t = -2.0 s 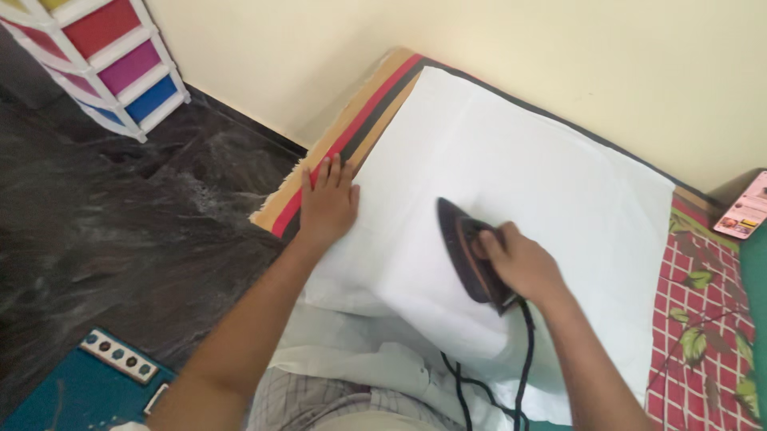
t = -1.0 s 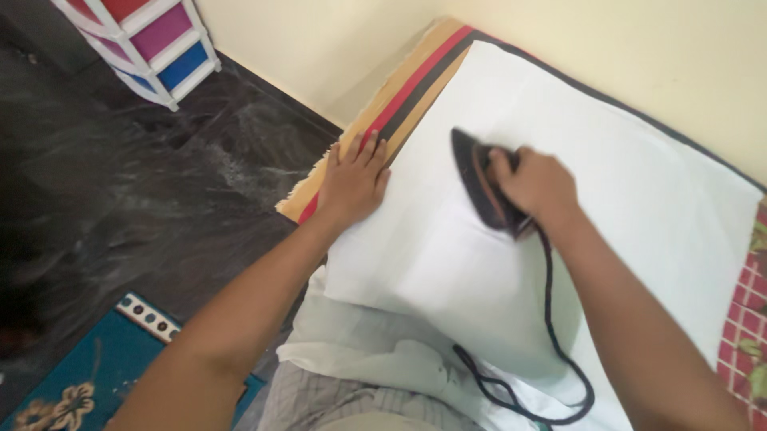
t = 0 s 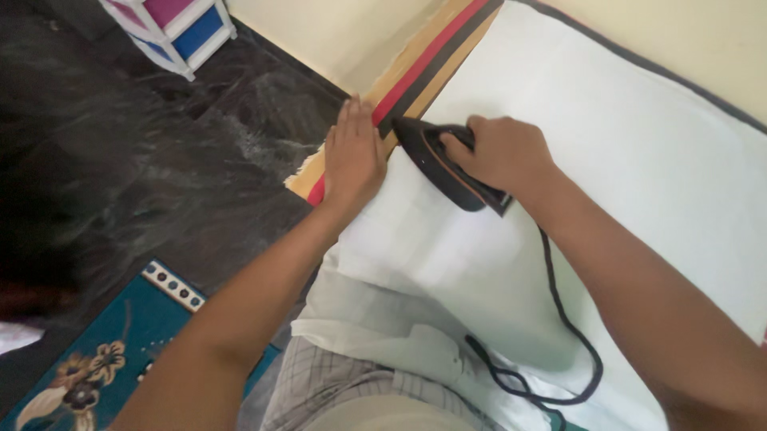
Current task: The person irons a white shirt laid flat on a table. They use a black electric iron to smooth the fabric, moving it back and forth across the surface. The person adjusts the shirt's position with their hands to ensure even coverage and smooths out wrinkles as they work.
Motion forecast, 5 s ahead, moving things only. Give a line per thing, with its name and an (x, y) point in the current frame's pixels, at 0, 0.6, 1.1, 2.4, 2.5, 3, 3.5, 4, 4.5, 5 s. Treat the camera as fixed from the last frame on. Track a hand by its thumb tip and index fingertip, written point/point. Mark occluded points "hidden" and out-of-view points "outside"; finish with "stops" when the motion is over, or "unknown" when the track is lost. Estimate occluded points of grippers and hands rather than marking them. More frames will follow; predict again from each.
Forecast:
black electric iron: (451, 165) (445, 159) (536, 205) (555, 56) (548, 54) (541, 64) (534, 112) (510, 102) (504, 94) (487, 80)
left hand: (375, 133)/(365, 101) (396, 183)/(348, 132) (430, 179)/(427, 137) (445, 153)/(431, 107) (446, 153)/(431, 109) (441, 146)/(432, 112) (431, 136)/(419, 116) (429, 133)/(414, 112) (423, 125)/(408, 107) (423, 124)/(410, 108)
right hand: (446, 139)/(477, 146) (441, 128)/(468, 134) (542, 178)/(571, 192) (563, 25)/(595, 35) (555, 21)/(587, 30) (540, 24)/(567, 40) (537, 81)/(571, 96) (516, 66)/(545, 56) (517, 48)/(508, 55) (500, 34)/(492, 35)

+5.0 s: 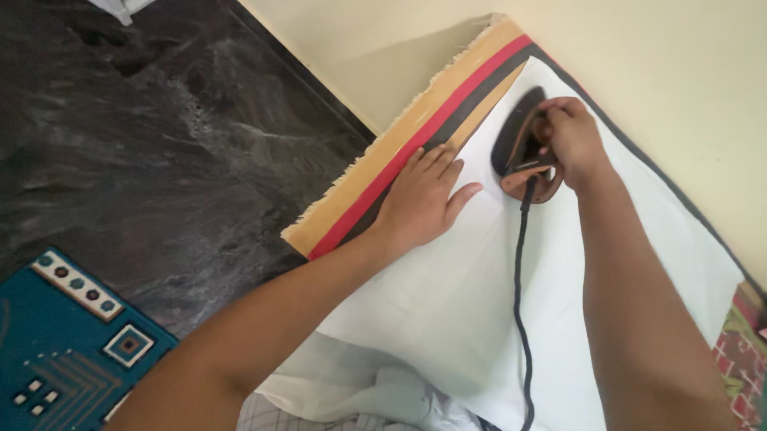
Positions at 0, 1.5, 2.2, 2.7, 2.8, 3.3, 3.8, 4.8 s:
black electric iron: (525, 145) (529, 149) (517, 135) (493, 171) (492, 175) (500, 190) (553, 278) (628, 247)
left hand: (476, 189)/(458, 162) (515, 84)/(508, 87) (418, 251)/(426, 237) (417, 250)/(415, 246) (420, 252)/(417, 247) (431, 256)/(430, 247) (433, 251)/(429, 244) (483, 204)/(497, 167)
right hand: (552, 108)/(542, 104) (564, 117)/(553, 112) (549, 100)/(537, 94) (523, 134)/(510, 132) (526, 141)/(511, 138) (519, 153)/(512, 149) (576, 255)/(579, 249) (643, 231)/(665, 245)

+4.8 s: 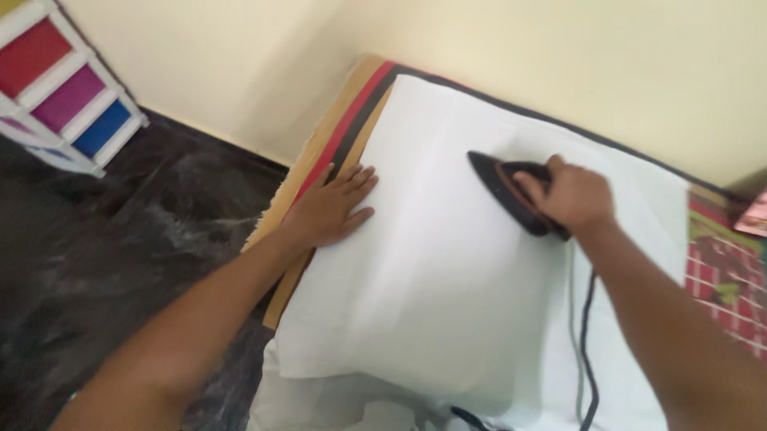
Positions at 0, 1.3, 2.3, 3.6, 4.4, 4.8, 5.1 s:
black electric iron: (520, 194) (488, 121) (445, 100) (448, 324) (636, 365) (608, 380) (615, 282)
left hand: (369, 212)/(372, 177) (360, 195)/(366, 164) (357, 198)/(352, 158) (358, 181)/(363, 159) (436, 288)/(429, 239) (447, 294)/(441, 243) outside/(581, 394)
right hand: (519, 176)/(552, 178) (490, 105)/(518, 100) (437, 84)/(459, 73) (451, 329)/(476, 314) (651, 358)/(672, 375) (621, 386)/(655, 384) (620, 265)/(651, 273)

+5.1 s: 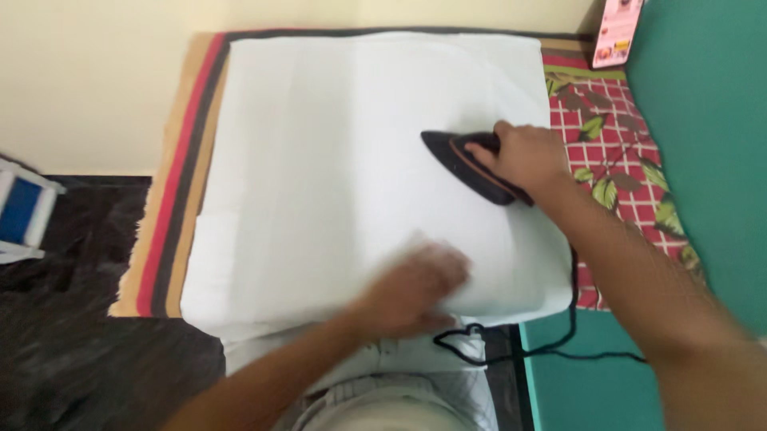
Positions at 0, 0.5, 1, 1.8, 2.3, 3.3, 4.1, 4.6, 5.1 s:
black electric iron: (475, 165) (460, 152) (407, 212) (514, 82) (539, 77) (541, 143) (527, 254) (499, 154) (431, 224)
left hand: (450, 323)/(462, 277) (382, 292)/(367, 245) (257, 213)/(229, 178) (253, 177)/(221, 143) (257, 173)/(226, 139) (247, 169)/(222, 145) (238, 245)/(224, 236) (193, 260)/(184, 268) (191, 256)/(177, 269)
right hand: (469, 148)/(503, 144) (444, 129)/(475, 132) (403, 205)/(438, 197) (511, 54)/(549, 61) (530, 43)/(561, 57) (545, 111)/(567, 134) (544, 239)/(549, 217) (507, 123)/(510, 117) (437, 205)/(435, 186)

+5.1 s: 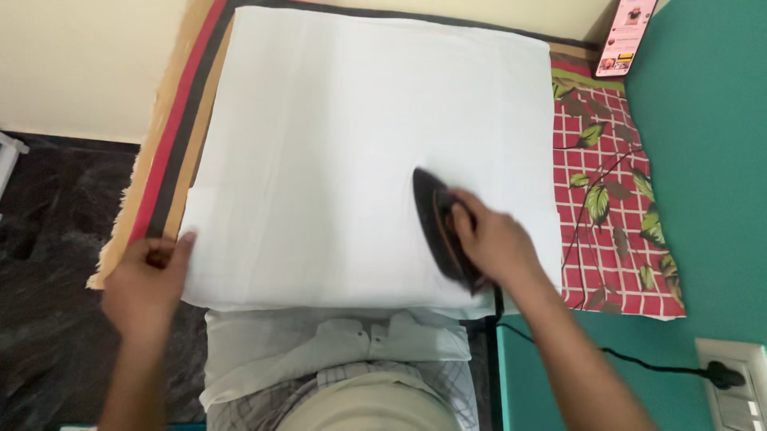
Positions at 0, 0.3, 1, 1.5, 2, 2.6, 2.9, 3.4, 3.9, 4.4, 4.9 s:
black electric iron: (447, 230) (481, 154) (394, 246) (487, 135) (481, 70) (497, 40) (485, 41) (442, 26) (410, 21) (386, 23) (325, 9)
left hand: (190, 242)/(173, 254) (195, 237)/(179, 254) (190, 245)/(171, 260) (350, 215)/(336, 171) (295, 72)/(267, 39) (276, 20)/outside (273, 15)/outside (262, 13)/outside (255, 12)/outside (244, 12)/outside (228, 14)/outside
right hand: (456, 211)/(454, 191) (488, 122)/(507, 124) (408, 244)/(405, 216) (497, 110)/(520, 118) (490, 50)/(516, 51) (509, 13)/(529, 16) (495, 15)/(516, 20) outside/(472, 6) outside/(442, 1) (388, 2)/outside outside

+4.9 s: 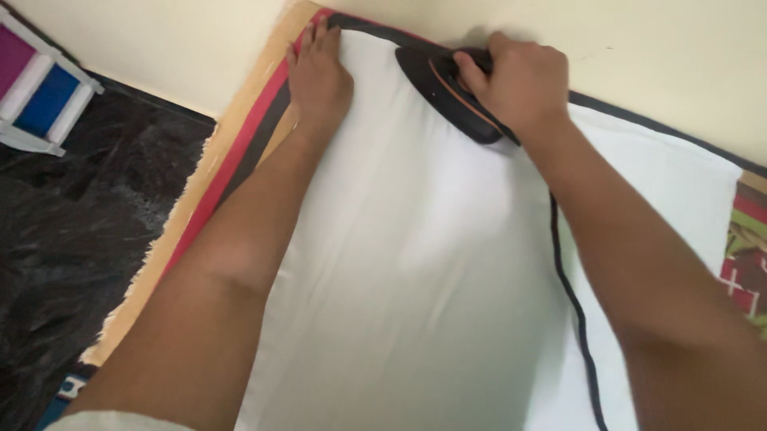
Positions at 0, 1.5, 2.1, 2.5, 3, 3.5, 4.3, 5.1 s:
black electric iron: (453, 92) (436, 147) (294, 426) (326, 295) outside outside (463, 285) (535, 210)
left hand: (331, 59)/(333, 27) (214, 363)/(213, 329) (211, 412)/(207, 402) (201, 406)/(202, 428) (194, 405)/(194, 416) outside (289, 248)/(282, 210) (273, 255)/(267, 217)
right hand: (459, 58)/(494, 65) (434, 106)/(464, 132) (291, 420)/(347, 402) (303, 266)/(352, 265) outside/(443, 404) outside (470, 254)/(480, 238) (556, 184)/(559, 167)

